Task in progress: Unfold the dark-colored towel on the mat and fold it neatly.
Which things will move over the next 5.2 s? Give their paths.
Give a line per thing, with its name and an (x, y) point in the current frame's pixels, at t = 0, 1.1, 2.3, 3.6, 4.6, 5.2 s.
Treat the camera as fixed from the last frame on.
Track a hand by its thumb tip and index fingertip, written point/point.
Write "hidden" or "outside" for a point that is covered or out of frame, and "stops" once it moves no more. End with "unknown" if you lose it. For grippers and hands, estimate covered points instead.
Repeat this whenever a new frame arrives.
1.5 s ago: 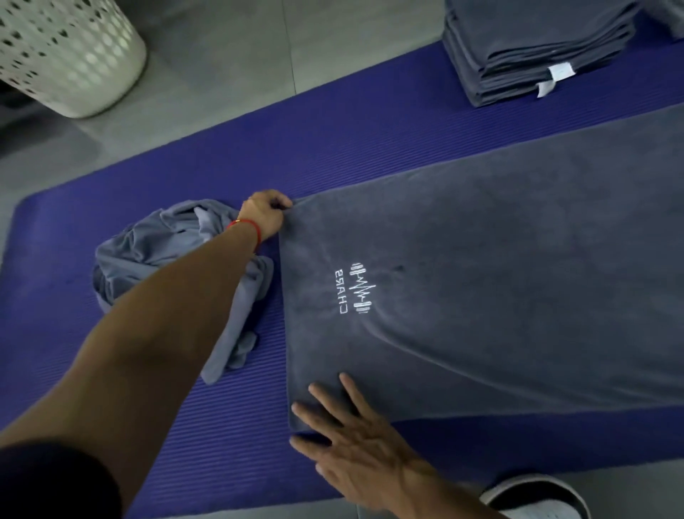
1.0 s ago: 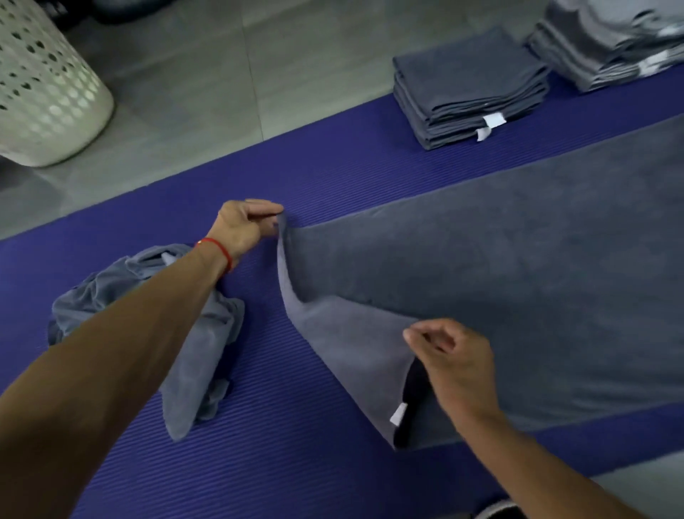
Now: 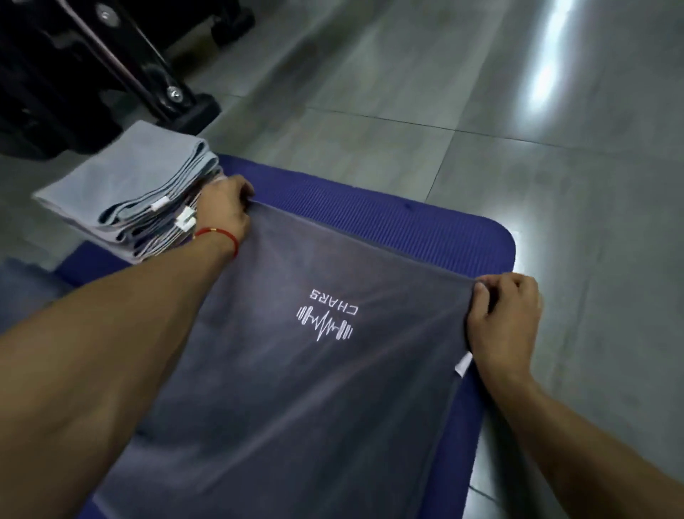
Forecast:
dark gray towel with white logo: (305, 380) (264, 393) hidden outside outside outside
left hand: (233, 207)/(248, 195) (60, 198)/(77, 191) unknown
right hand: (485, 285)/(477, 288) (467, 196)/(469, 205) unknown

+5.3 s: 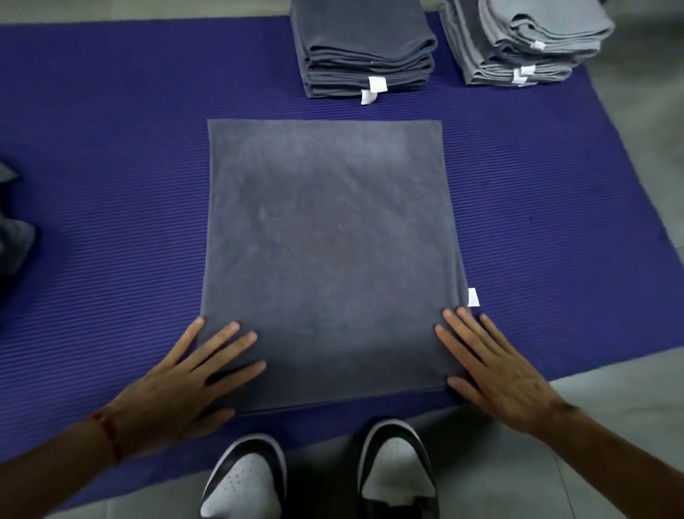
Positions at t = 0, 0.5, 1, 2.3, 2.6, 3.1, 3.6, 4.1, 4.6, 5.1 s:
dark gray towel with white logo: (335, 257) (335, 256) (336, 221) (336, 245) (336, 245) (334, 245) (332, 246) (335, 245) (269, 247) (271, 253)
left hand: (229, 403)/(257, 356) (199, 388)/(215, 375) (193, 249)/(197, 258) (205, 216)/(193, 217) (216, 270)/(203, 262) (257, 277)/(259, 240) (312, 280)/(331, 251) (336, 237)/(346, 222) (208, 224)/(204, 216) (215, 229)/(229, 203)
right hand: (450, 373)/(442, 326) (475, 358)/(461, 334) (486, 233)/(476, 231) (442, 204)/(450, 203) (449, 221)/(457, 225) (440, 227)/(453, 250) (450, 221)/(444, 225) (411, 193)/(417, 198) (294, 293)/(282, 262) (292, 238)/(290, 194)

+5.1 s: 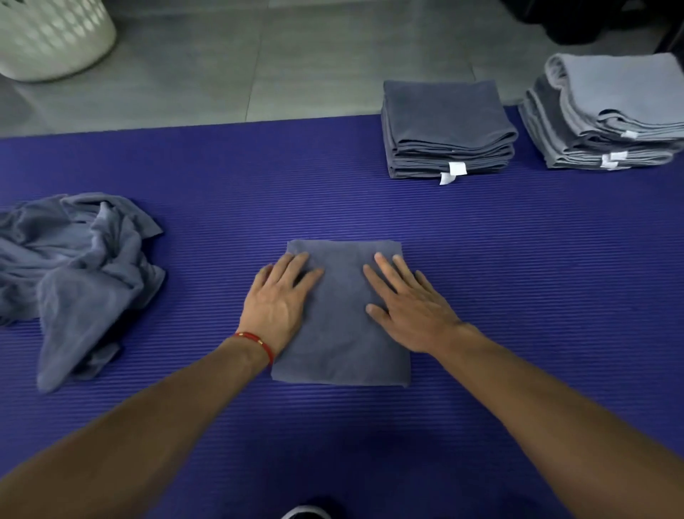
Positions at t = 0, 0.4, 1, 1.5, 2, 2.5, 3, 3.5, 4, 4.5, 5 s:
dark gray towel with white logo: (342, 312) (344, 311) (407, 294) (403, 308) (469, 91) (437, 109) stops
dark gray towel with white logo: (77, 273) (77, 273) (77, 273) (77, 273) (77, 273) (77, 273) outside (65, 270) (186, 285) (260, 326) (291, 320)
left hand: (300, 288)/(315, 265) (319, 258)/(329, 235) (344, 289)/(340, 288) (356, 295)/(354, 297) (421, 63)/(418, 67) (252, 302)/(255, 284) (103, 302)/(119, 284) (225, 270)/(217, 262) (224, 313)/(222, 284) (191, 314)/(173, 294) (248, 343)/(275, 311)
right hand: (368, 302)/(369, 261) (378, 323)/(416, 317) (479, 266)/(479, 276) (461, 320)/(452, 320) (562, 71)/(555, 73) (405, 277)/(393, 272) (251, 284)/(240, 282) (289, 263)/(292, 266) (385, 276)/(370, 256) (348, 346)/(325, 332) (310, 282)/(301, 262)

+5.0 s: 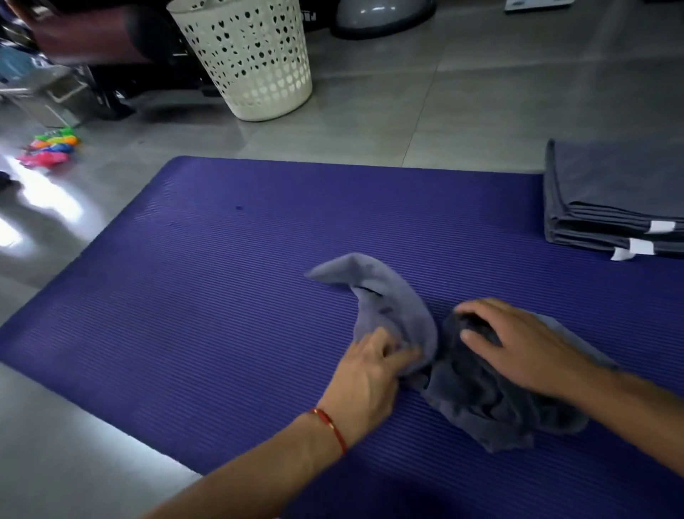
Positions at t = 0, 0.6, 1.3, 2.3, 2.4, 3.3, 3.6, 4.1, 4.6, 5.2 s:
dark gray towel with white logo: (454, 364) (449, 375) (588, 307) outside outside (604, 374) outside (679, 395) (532, 317) (539, 345)
left hand: (389, 369)/(418, 347) (364, 421)/(362, 410) (458, 163)/(451, 161) outside outside (508, 336)/(507, 321) (443, 433)/(436, 365) (388, 311)/(373, 310) (368, 374)/(367, 345) (352, 313)/(348, 321)
right hand: (460, 330)/(450, 308) (398, 338)/(377, 334) outside outside outside outside/(677, 374) (639, 455)/(630, 387) (579, 370)/(564, 338) (408, 313)/(391, 302) (471, 210)/(461, 190)

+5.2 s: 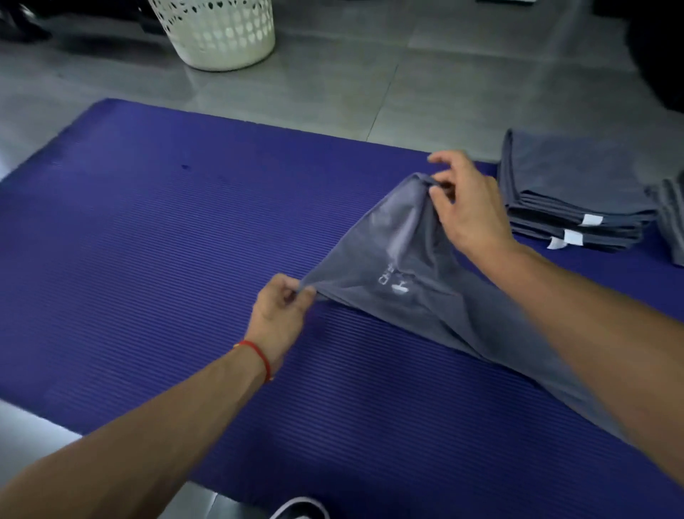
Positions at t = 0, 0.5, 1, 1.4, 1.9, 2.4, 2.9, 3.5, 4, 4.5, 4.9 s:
dark gray towel with white logo: (486, 321) (403, 372) (369, 357) (461, 342) (436, 354) (473, 375) (490, 375) (505, 373) (465, 362) (454, 363) (454, 369)
left hand: (310, 287)/(305, 294) (191, 378)/(199, 388) (143, 353)/(153, 356) (348, 432)/(362, 400) (440, 510)/(455, 493) (525, 349)/(524, 327) (513, 348)/(523, 317) (513, 348)/(525, 315) (522, 346)/(529, 313) (373, 365)/(379, 328) (212, 334)/(196, 316)
right hand: (436, 188)/(429, 166) (317, 173)/(317, 178) (271, 219)/(262, 199) (415, 418)/(381, 396) outside outside outside outside outside (398, 396)/(429, 359) (317, 433)/(323, 383)

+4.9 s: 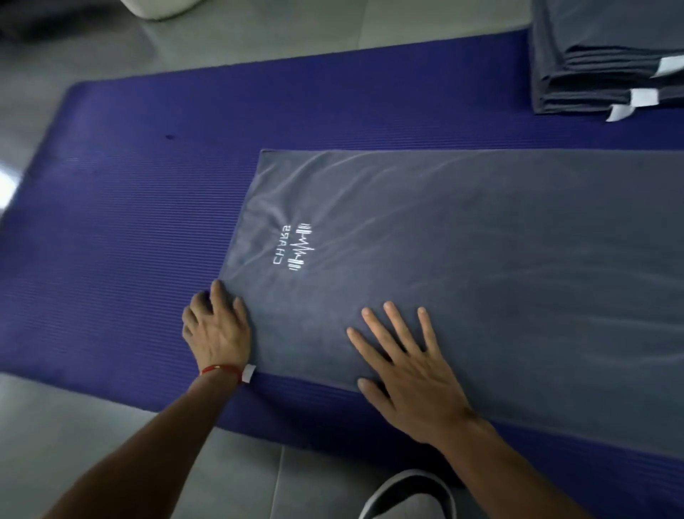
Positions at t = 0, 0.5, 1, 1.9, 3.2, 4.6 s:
dark gray towel with white logo: (502, 289) (504, 284) (541, 298) (588, 293) outside outside
left hand: (241, 302)/(221, 288) (226, 288)/(220, 286) (316, 187)/(310, 172) (342, 134)/(351, 122) outside outside
right hand: (364, 378)/(360, 329) (347, 373)/(350, 327) (380, 304)/(392, 285) (454, 310)/(456, 286) outside unknown

